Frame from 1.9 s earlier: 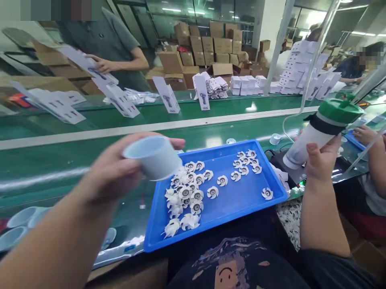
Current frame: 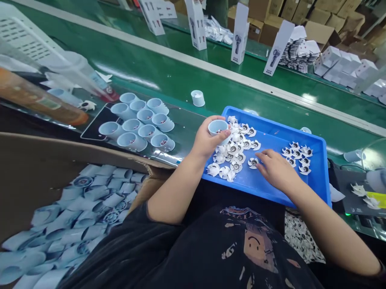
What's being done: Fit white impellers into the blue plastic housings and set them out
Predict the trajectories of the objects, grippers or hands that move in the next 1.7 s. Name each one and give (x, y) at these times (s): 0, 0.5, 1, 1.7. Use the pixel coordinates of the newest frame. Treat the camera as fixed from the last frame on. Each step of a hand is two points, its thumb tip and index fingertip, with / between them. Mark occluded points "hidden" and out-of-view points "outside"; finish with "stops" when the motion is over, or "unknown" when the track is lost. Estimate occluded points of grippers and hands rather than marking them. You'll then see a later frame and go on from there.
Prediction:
light blue plastic housing: (218, 128) (221, 130) (228, 139) (257, 181)
left hand: (233, 132)/(224, 120) (234, 135)/(229, 123) (241, 153)/(232, 128) (261, 180)/(270, 170)
right hand: (257, 166)/(256, 158) (262, 172)/(256, 167) (255, 167)/(251, 162) (261, 177)/(260, 178)

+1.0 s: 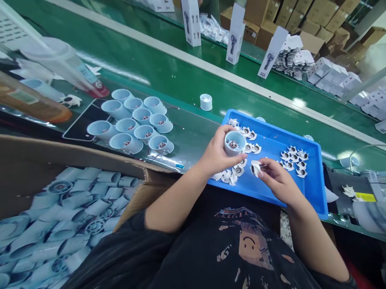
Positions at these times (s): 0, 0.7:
light blue plastic housing: (235, 144) (264, 186)
left hand: (248, 158)/(238, 133) (268, 185)/(277, 175)
right hand: (259, 171)/(255, 166) (269, 182)/(266, 182)

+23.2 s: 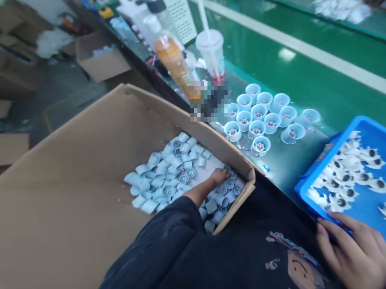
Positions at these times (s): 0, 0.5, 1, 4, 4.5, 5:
bunch of light blue housings: hidden (180, 165) (303, 156) (289, 153) stops
left hand: (226, 177)/(230, 178) (167, 165)/(179, 163) (303, 157)/(300, 146) unknown
right hand: (323, 224)/(324, 223) (333, 232)/(320, 226) (336, 238)/(318, 229) unknown

